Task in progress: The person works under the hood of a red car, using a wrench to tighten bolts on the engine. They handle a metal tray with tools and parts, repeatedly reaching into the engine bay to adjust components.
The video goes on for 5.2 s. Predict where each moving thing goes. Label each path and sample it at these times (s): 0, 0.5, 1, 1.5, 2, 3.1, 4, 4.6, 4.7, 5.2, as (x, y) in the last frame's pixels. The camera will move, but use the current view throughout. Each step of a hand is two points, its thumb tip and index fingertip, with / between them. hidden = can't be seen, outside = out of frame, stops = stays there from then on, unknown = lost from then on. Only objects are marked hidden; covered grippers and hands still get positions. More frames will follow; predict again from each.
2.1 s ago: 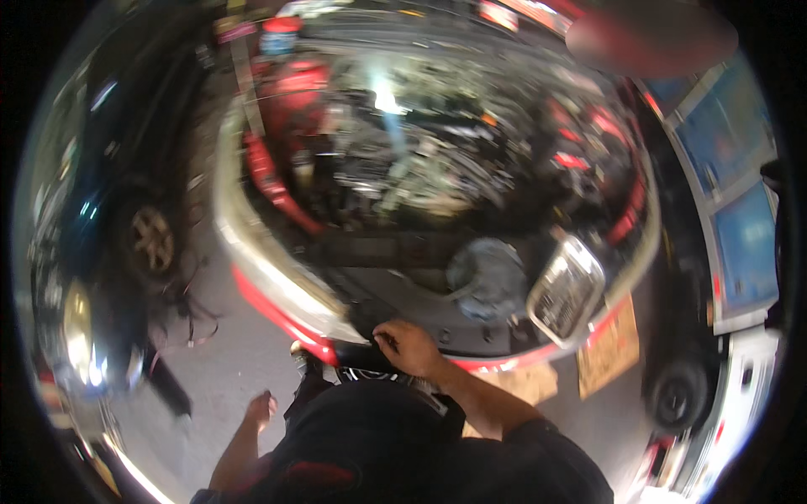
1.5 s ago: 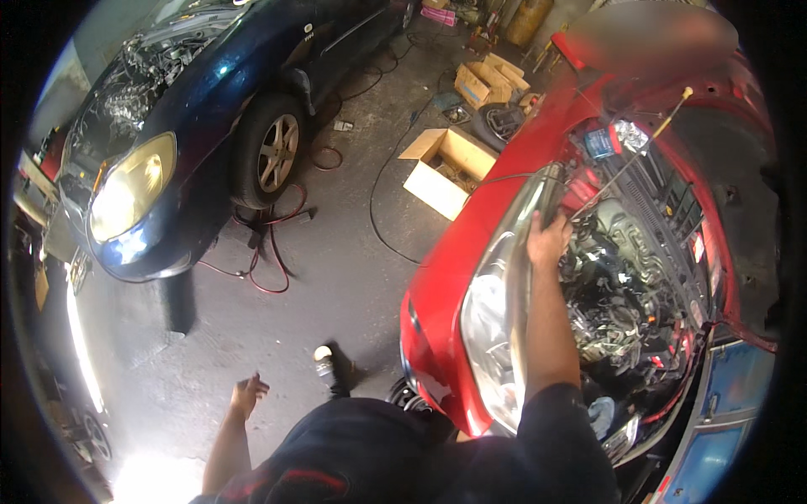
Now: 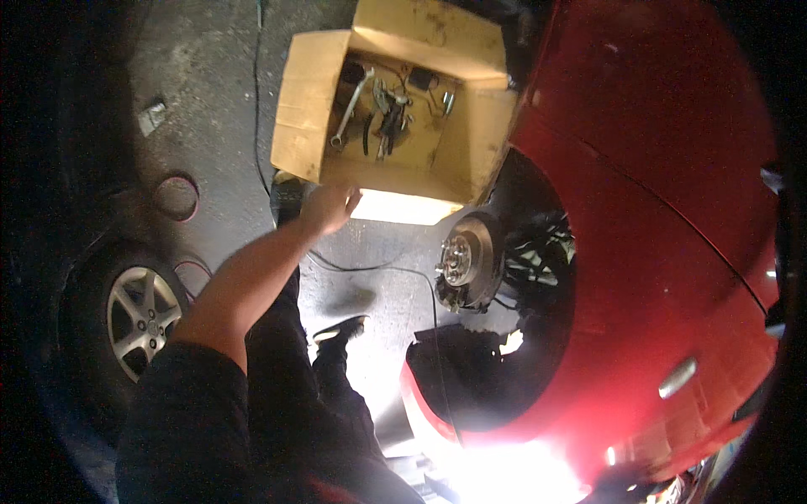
chrome socket: hidden hidden (410, 121) (471, 174) outside hidden hidden hidden hidden (565, 448)
left hand: (357, 192)/(349, 194) (390, 136)/(387, 131) (411, 124)/(408, 122) (469, 172)/(475, 172) outside (470, 486)/(471, 482) (507, 465)/(511, 463) (507, 474)/(501, 472) (526, 465)/(519, 462) (594, 431)/(589, 431)
right hand: (626, 429)/(649, 432) (619, 397)/(637, 398) (612, 391)/(624, 391) (606, 414)/(613, 412) outside (293, 462)/(289, 459) (534, 443)/(534, 437) (575, 416)/(573, 410) (578, 424)/(576, 417) (564, 452)/(564, 444)

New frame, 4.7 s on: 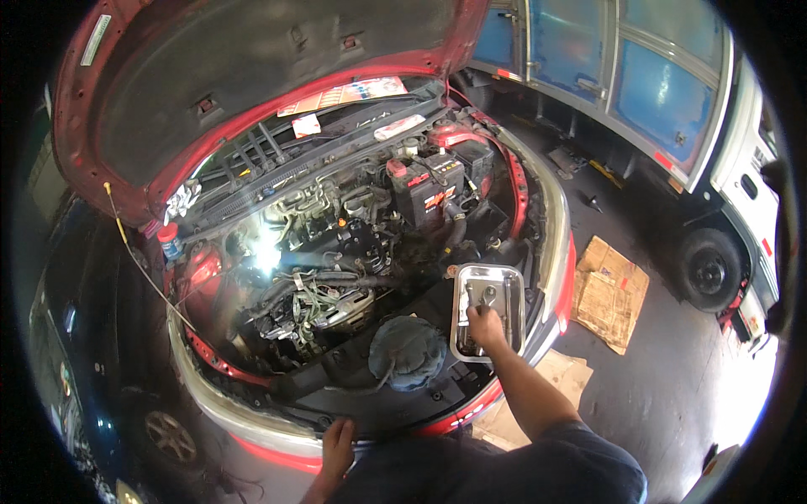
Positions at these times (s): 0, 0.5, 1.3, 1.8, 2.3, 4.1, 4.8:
chrome ratchet wrench: (487, 300) (487, 300) (497, 306) (462, 379) (530, 366) (527, 345) (504, 380)
chrome socket: hidden (446, 349) (387, 388) (425, 382) hidden hidden (468, 392)
left hand: (347, 423)/(354, 433) (369, 281)/(387, 291) (381, 372)/(394, 378) (433, 381)/(432, 378) (479, 321)/(467, 315) (472, 338)/(461, 335) (470, 392)/(470, 401)
right hand: (467, 310)/(472, 315) (450, 355)/(455, 350) (484, 312)/(493, 293) (461, 377)/(451, 386) (530, 361)/(524, 382) (526, 341)/(516, 363) (498, 363)/(490, 387)

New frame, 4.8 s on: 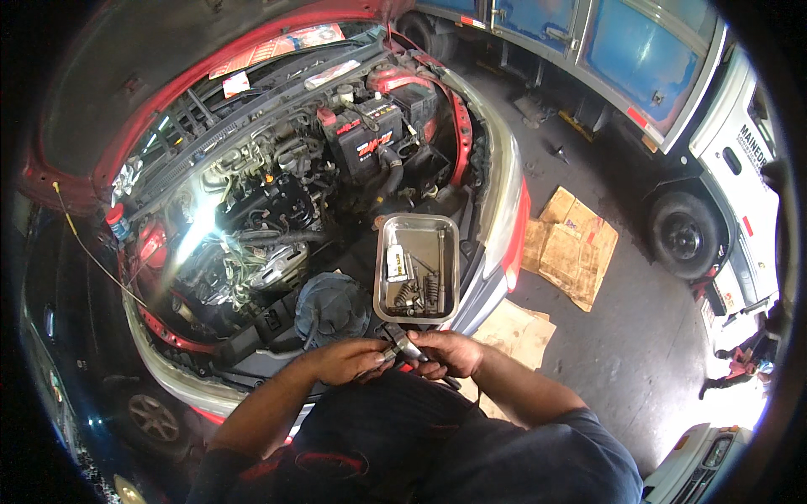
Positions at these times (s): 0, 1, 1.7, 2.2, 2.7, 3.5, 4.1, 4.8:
chrome ratchet wrench: (414, 350) (331, 455) (312, 350) (312, 144) (305, 157) (292, 151) (388, 288) (418, 341)
chrome socket: (382, 359) (288, 452) (262, 336) hidden hidden hidden (358, 300) hidden
steel socket extension bar: (391, 353) (299, 454) (270, 328) (278, 142) hidden hidden (370, 290) (394, 349)
left hand: (383, 360)/(386, 369) (282, 458)/(295, 450) (270, 335)/(275, 329) (283, 149)/(281, 144) (297, 166)/(294, 162) (295, 161)/(292, 157) (364, 305)/(359, 302) (390, 356)/(387, 351)
right hand: (412, 329)/(407, 355) (308, 452)/(312, 449) (263, 314)/(283, 320) (273, 134)/(286, 129) (293, 163)/(298, 157) (285, 155)/(295, 148) (384, 265)/(369, 281) (399, 357)/(404, 343)

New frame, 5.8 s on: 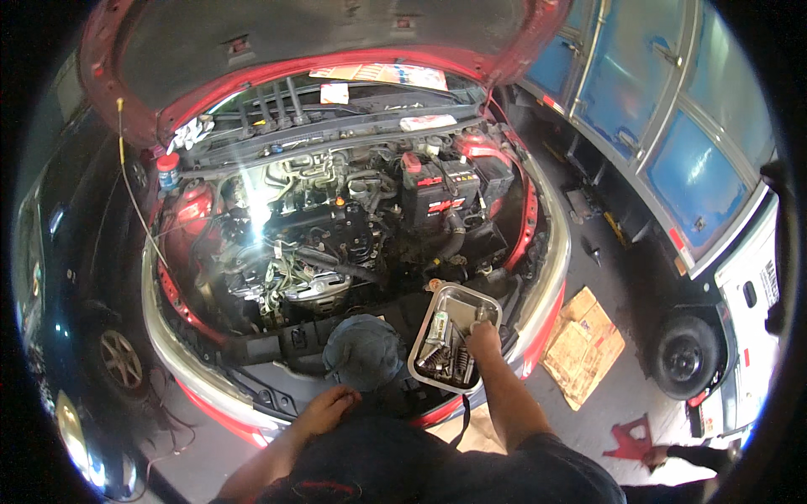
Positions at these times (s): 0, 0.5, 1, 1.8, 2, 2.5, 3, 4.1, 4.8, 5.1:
chrome ratchet wrench: (483, 323) (486, 335) (516, 347) (414, 396) (406, 383) (422, 423) (406, 423) (380, 155) (384, 200) (383, 191)
chrome socket: hidden hidden hidden hidden hidden (353, 353) (366, 398) hidden hidden hidden
steel socket extension bar: hidden hidden hidden hidden hidden (346, 368) (375, 397) (368, 170) (364, 185) (365, 187)
left hand: (352, 397)/(357, 398) (447, 389)/(444, 397) (440, 344)/(432, 326) (390, 436)/(391, 436) (398, 418)/(397, 417) (342, 378)/(356, 378) (366, 411)/(368, 409) (380, 180)/(379, 171) (371, 191)/(370, 187) (371, 191)/(369, 189)
right hand: (470, 337)/(478, 331) (485, 329)/(485, 329) (510, 337)/(511, 337) (385, 412)/(389, 397) (379, 401)/(385, 382) (397, 405)/(386, 392) (394, 398)/(365, 383) (366, 160)/(381, 156) (358, 176)/(370, 174) (370, 185)/(375, 180)

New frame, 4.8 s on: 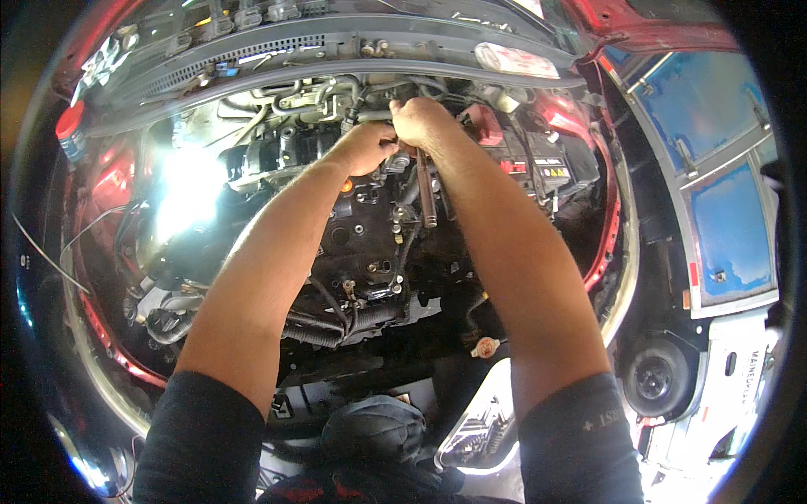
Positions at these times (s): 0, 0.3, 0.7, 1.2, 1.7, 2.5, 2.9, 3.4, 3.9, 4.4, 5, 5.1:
chrome ratchet wrench: (424, 179) (422, 160) hidden hidden hidden hidden hidden hidden hidden (430, 126) (409, 149) (389, 147)
left hand: (400, 153)/(397, 144) (398, 152)/(393, 144) (401, 149)/(399, 140) (392, 146)/(384, 136) (400, 144)/(394, 128) (390, 148)/(385, 137) (396, 144)/(389, 132) (397, 146)/(396, 138) (399, 148)/(397, 140) (397, 147)/(398, 140) (411, 91)/(417, 115) (408, 86)/(417, 115)
right hand: (383, 129)/(404, 125) (402, 147)/(410, 137) (412, 152)/(418, 143) (396, 144)/(399, 130) (402, 141)/(401, 130) (407, 141)/(402, 118) (406, 134)/(400, 112) (402, 140)/(406, 134) (390, 129)/(404, 123) (468, 150)/(467, 140) (411, 204)/(425, 199) (358, 183)/(382, 183)

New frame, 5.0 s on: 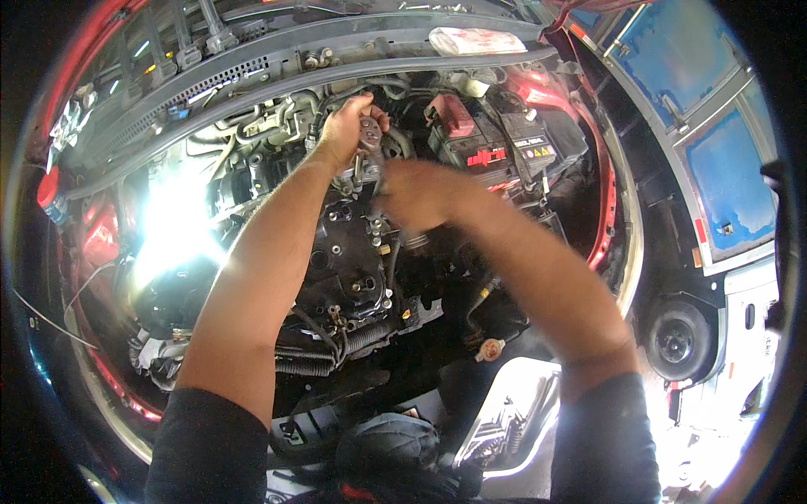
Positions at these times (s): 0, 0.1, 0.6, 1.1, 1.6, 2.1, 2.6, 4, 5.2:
chrome ratchet wrench: (376, 156) (353, 158) (360, 160) (353, 163) (356, 164) (369, 161) (391, 155) (367, 121) (366, 105)
left hand: (369, 95)/(381, 119) (364, 90)/(380, 118) (378, 92)/(389, 118) (361, 89)/(375, 110) (364, 92)/(376, 106) (364, 88)/(382, 124) (363, 90)/(371, 110) (349, 83)/(348, 84) (354, 121)/(338, 101)
right hand: (384, 215)/(400, 206) (323, 204)/(351, 197) (336, 222)/(343, 220) (337, 209)/(345, 211) (326, 198)/(337, 200) (356, 229)/(367, 216) (402, 198)/(421, 203) (371, 135)/(366, 111) (384, 120)/(382, 106)

